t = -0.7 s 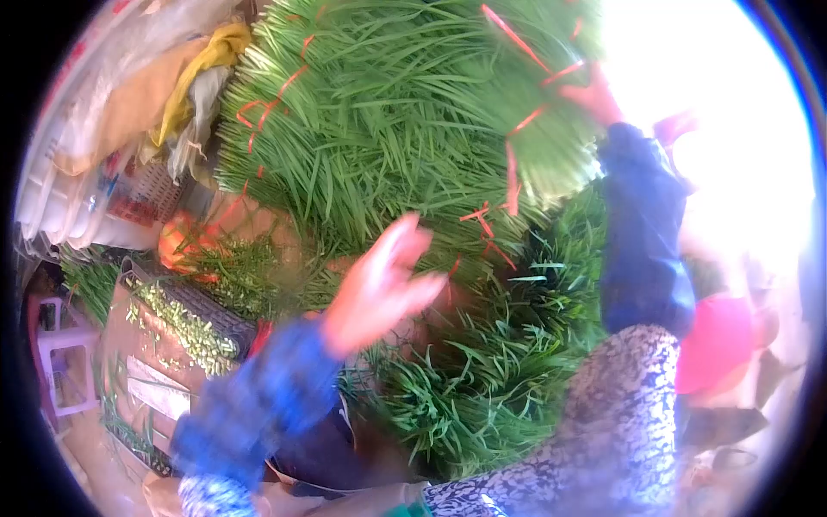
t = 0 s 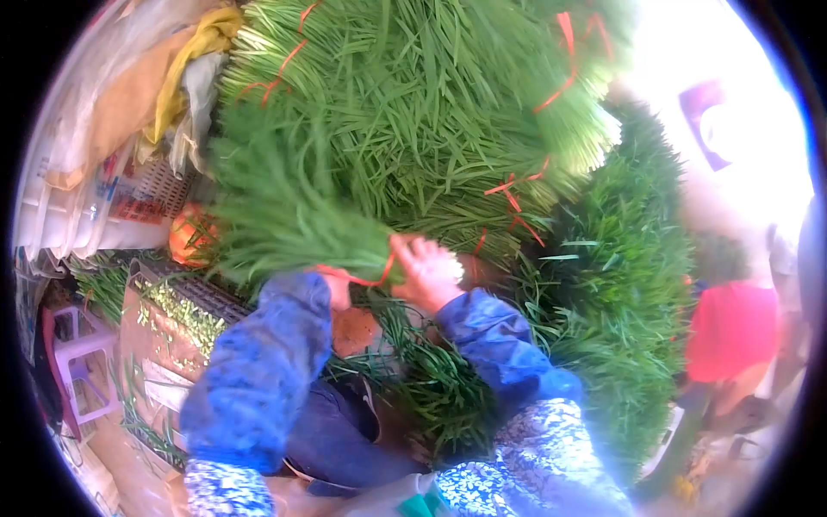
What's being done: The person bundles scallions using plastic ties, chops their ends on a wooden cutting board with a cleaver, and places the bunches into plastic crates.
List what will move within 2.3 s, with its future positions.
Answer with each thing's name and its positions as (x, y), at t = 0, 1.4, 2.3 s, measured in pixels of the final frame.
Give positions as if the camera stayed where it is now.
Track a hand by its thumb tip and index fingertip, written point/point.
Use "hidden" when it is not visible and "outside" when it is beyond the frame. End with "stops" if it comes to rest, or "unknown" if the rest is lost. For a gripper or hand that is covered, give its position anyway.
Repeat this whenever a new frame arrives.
scallion bunch with red tie: (329, 233) (156, 458) (163, 443)
metal cleaver: (168, 386) (196, 392) (184, 345)
left hand: (359, 300)/(352, 293) (169, 465)/(120, 422) (192, 425)/(147, 404)
right hand: (397, 288)/(396, 238) (227, 412)/(201, 398) (216, 398)/(222, 382)

